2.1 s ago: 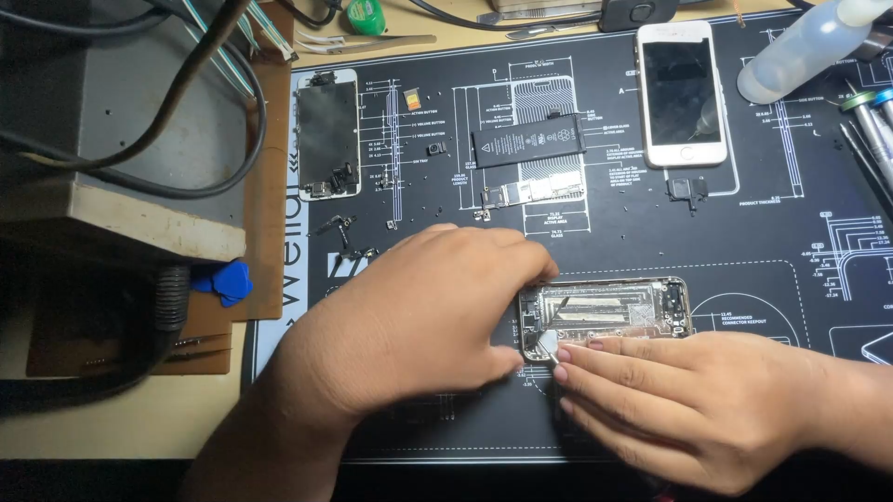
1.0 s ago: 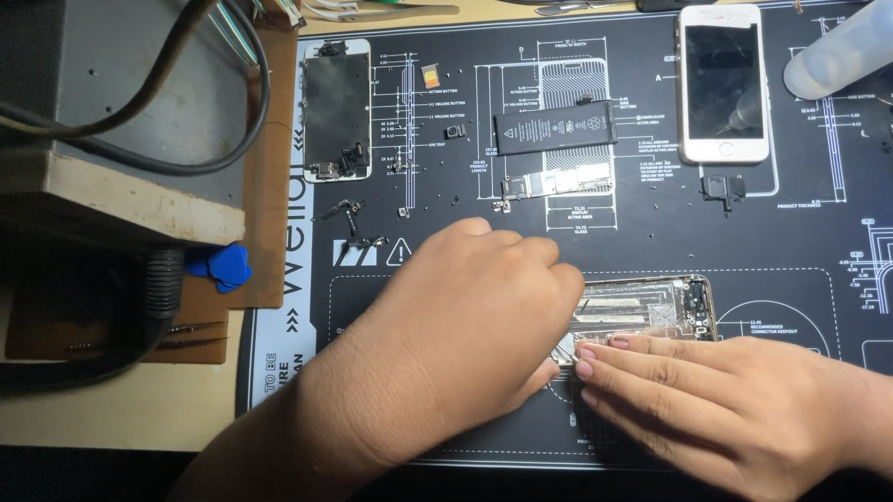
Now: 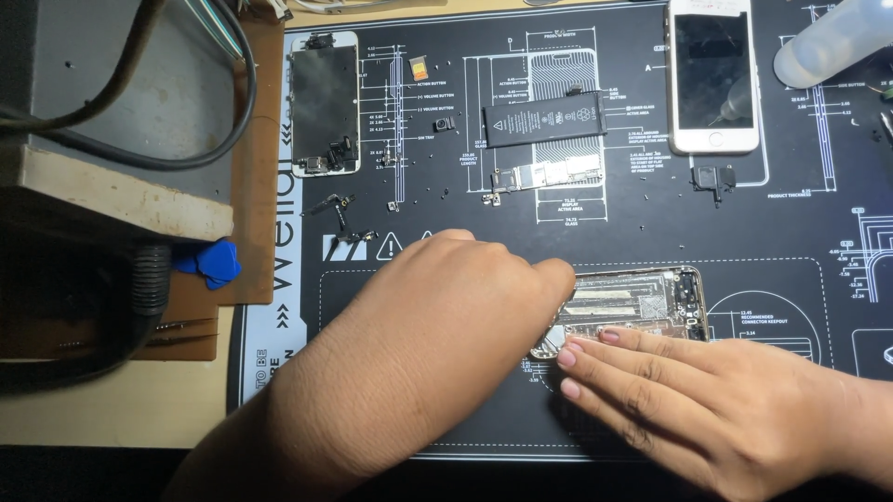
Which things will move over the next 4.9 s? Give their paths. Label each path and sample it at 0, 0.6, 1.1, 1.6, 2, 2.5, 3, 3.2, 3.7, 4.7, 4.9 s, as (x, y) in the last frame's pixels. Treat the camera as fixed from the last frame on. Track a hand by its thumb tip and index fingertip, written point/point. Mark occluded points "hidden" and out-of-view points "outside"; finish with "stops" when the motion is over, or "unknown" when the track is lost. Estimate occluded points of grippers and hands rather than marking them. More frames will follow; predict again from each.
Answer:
open metal phone rear housing: (617, 311) (618, 312) (616, 312) (616, 310) (620, 309) (623, 308) (619, 308) (620, 308) (618, 309) (662, 320) (678, 316)
left hand: (496, 321)/(515, 319) (486, 316)/(498, 341) (505, 313)/(505, 336) (503, 317)/(501, 339) (513, 331)/(514, 361) (530, 324)/(527, 346) (475, 331)/(508, 333) (490, 316)/(502, 334) (485, 302)/(516, 287) (531, 327)/(608, 266) (556, 310)/(647, 250)
right hand: (637, 433)/(568, 387) (639, 433)/(573, 387) (656, 433)/(574, 390) (640, 439)/(563, 393) (639, 437)/(565, 389) (644, 433)/(570, 383) (630, 428)/(561, 389) (630, 429)/(564, 390) (636, 434)/(566, 387) (886, 381)/(828, 271) (714, 297)/(675, 267)

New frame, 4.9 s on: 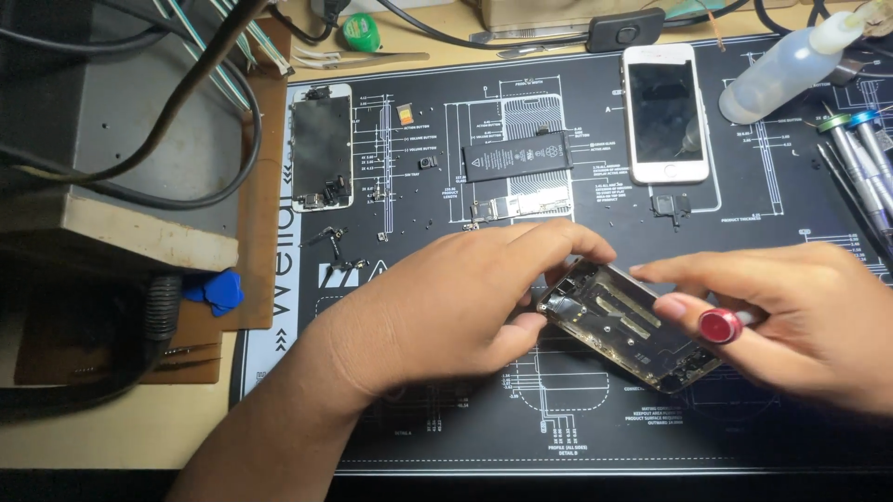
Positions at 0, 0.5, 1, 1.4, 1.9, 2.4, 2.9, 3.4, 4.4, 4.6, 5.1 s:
open metal phone rear housing: (631, 323) (652, 342) (658, 341) (661, 341) (663, 345) (665, 348) (655, 349) (638, 377) (613, 359) (610, 358) (602, 352)
red-capped silver screwdriver: (739, 321) (712, 282) (728, 258) (723, 254) (721, 256) (721, 256) (712, 267) (693, 325) (850, 144) (853, 168) (853, 168)
thin black pry tool with metal blade: (853, 199) (853, 199) (853, 199) (853, 199) (853, 199) (853, 199) (853, 199) (853, 199) (853, 199) (853, 199) (875, 218)
left hand: (527, 321)/(603, 266) (574, 324)/(599, 269) (576, 276)/(580, 262) (575, 269)/(572, 262) (573, 268)/(564, 268) (573, 266)/(566, 267) (570, 268)/(564, 268) (557, 372)/(585, 320) (550, 385)/(529, 331) (546, 381)/(527, 331) (540, 374)/(519, 330)
right hand: (674, 309)/(641, 283) (645, 308)/(598, 303) (652, 293)/(610, 314) (650, 293)/(642, 328) (650, 295)/(620, 332) (652, 295)/(607, 319) (648, 309)/(632, 332) (623, 351)/(661, 379) (803, 160)/(828, 122) (852, 134)/(868, 144) (846, 216)/(871, 217)

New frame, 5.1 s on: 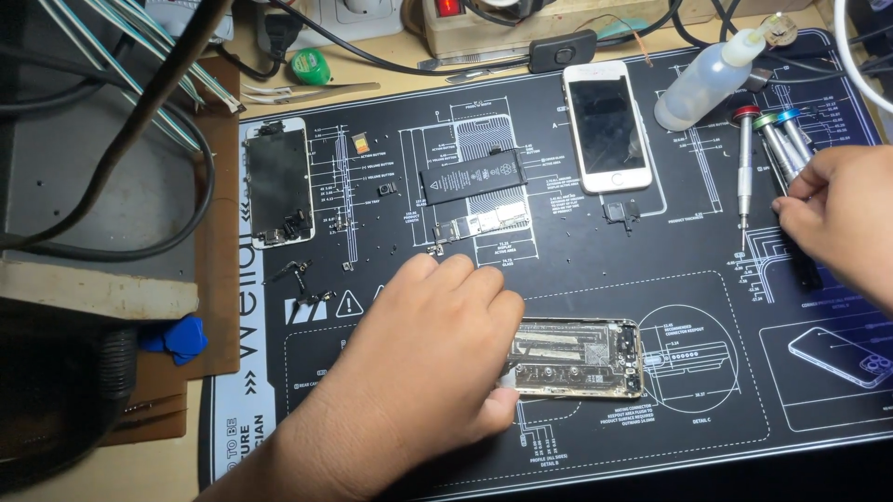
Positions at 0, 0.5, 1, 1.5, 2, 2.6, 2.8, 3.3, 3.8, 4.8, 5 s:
open metal phone rear housing: (564, 358) (562, 355) (546, 365) (546, 365) (546, 365) (546, 353) (554, 343) (553, 340) (560, 343) stops
thin black pry tool with metal blade: (790, 209) (793, 238) (583, 306) (471, 267) (486, 295) (496, 309) (496, 310) (497, 312) (501, 316) (511, 320) (508, 320)
translucent squeeze bottle with needle tip: (707, 82) (707, 82) (707, 82) (701, 85) (679, 211) (661, 294) (630, 317) (580, 334) stops
left hand: (508, 386)/(483, 346) (549, 416)/(501, 327) (566, 308)/(550, 295) (495, 243)/(484, 233) (497, 393)/(499, 299) (478, 381)/(485, 320) (488, 384)/(498, 305) (493, 386)/(501, 320) (496, 387)/(499, 324) (498, 392)/(495, 330) (497, 392)/(494, 330)
right hand: (775, 206)/(796, 204) (785, 278)/(766, 281) (655, 278)/(625, 233) (690, 89)/(749, 46) (685, 228)/(682, 166) (670, 339)/(654, 279) (644, 356)/(630, 305) (589, 352)/(564, 327) (585, 339)/(554, 326) (587, 344)/(542, 322) (588, 344)/(543, 321)

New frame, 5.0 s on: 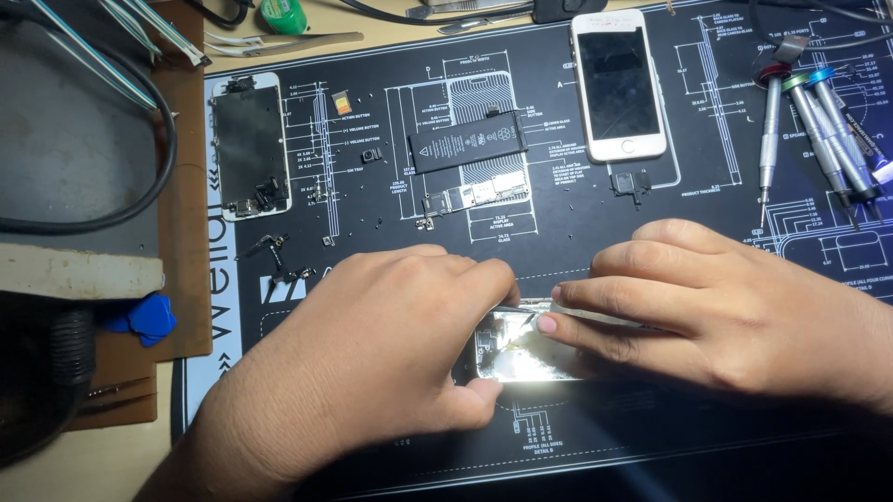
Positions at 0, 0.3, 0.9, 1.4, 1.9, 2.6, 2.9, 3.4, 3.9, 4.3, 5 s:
open metal phone rear housing: (564, 340) (564, 340) (565, 340) (569, 345) (564, 352) (550, 370) (550, 370) (550, 370) (550, 370) (542, 352) (481, 297)
thin black pry tool with metal blade: (505, 310) (505, 310) (507, 309) (513, 316) (519, 323) (479, 277) (625, 362) (628, 265) (747, 179) (730, 241) (620, 274)
translucent squeeze bottle with needle tip: (592, 329) (591, 329) (592, 329) (775, 188) (732, 18) (713, 38) stops
left hand: (491, 387)/(489, 318) (490, 384)/(487, 319) (493, 383)/(493, 315) (487, 389)/(479, 322) (485, 394)/(481, 337) (468, 339)/(472, 287) (566, 328)/(628, 314) (556, 279)/(578, 280) (608, 424)/(578, 293) (520, 381)/(516, 337) (514, 303)/(463, 269)
right hand: (594, 336)/(544, 312) (592, 337)/(543, 313) (598, 339)/(548, 316) (754, 229)/(798, 122) (721, 32)/outside (725, 126)/(778, 162) (642, 421)/(641, 292) (670, 260)/(633, 243) (754, 182)/(727, 184) (723, 235)/(714, 221) (640, 283)/(622, 253)

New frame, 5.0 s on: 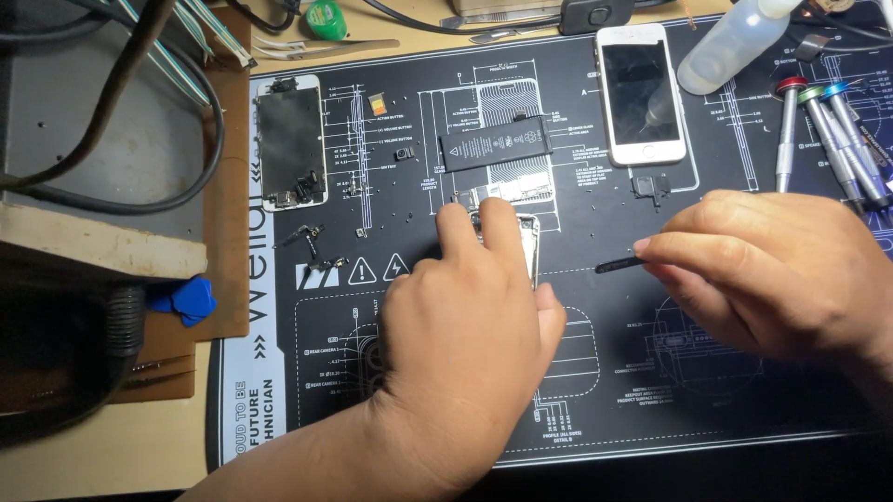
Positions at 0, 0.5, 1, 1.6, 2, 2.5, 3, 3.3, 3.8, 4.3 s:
open metal phone rear housing: (513, 272) (495, 285) (528, 273) (516, 278) (503, 278) stops
thin black pry tool with metal blade: (642, 259) (639, 254) (692, 237) (758, 320) (611, 393) (534, 386) (621, 441) (623, 449) hidden hidden
left hand: (537, 288)/(493, 252) (560, 327)/(454, 348) (574, 377)/(502, 347) (512, 367)/(472, 314) (500, 336)/(441, 349) (441, 350)/(451, 355) (447, 351)/(447, 360) (443, 349)/(452, 352) (448, 355)/(450, 357) (453, 345)/(451, 348)
right hand: (661, 268)/(645, 239) (661, 265)/(644, 235) (705, 237)/(699, 220) (727, 343)/(705, 287) (617, 426)/(596, 403) (550, 399)/(530, 386) (551, 391)/(511, 371) (552, 393)/(510, 370) (561, 403)/(510, 373) (535, 412)/(495, 371)

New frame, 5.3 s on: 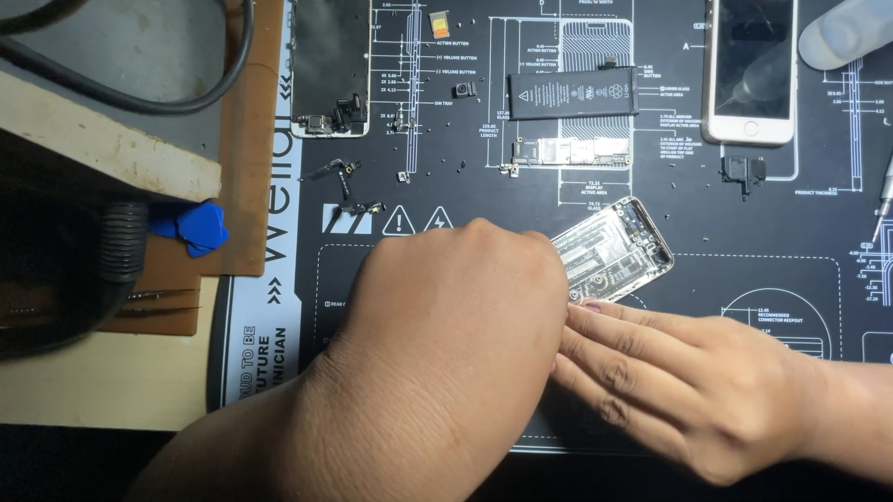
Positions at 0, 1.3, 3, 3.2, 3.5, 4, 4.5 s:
open metal phone rear housing: (586, 269) (588, 264) (580, 281) (600, 293) (641, 284) (655, 275) (669, 249)
thin black pry tool with metal blade: hidden hidden (867, 342) outside (796, 309) (839, 266) (842, 249)
left hand: (493, 315)/(511, 319) (496, 343)/(507, 338) (515, 344)/(508, 272) (479, 310)/(542, 240) (506, 284)/(648, 209) (618, 246)/(693, 155) (640, 203)/(669, 177)
right hand: (616, 409)/(553, 364) (608, 402)/(552, 365) outside/(890, 306) outside (718, 263)/(661, 231) (703, 266)/(678, 259) (701, 257)/(705, 214)

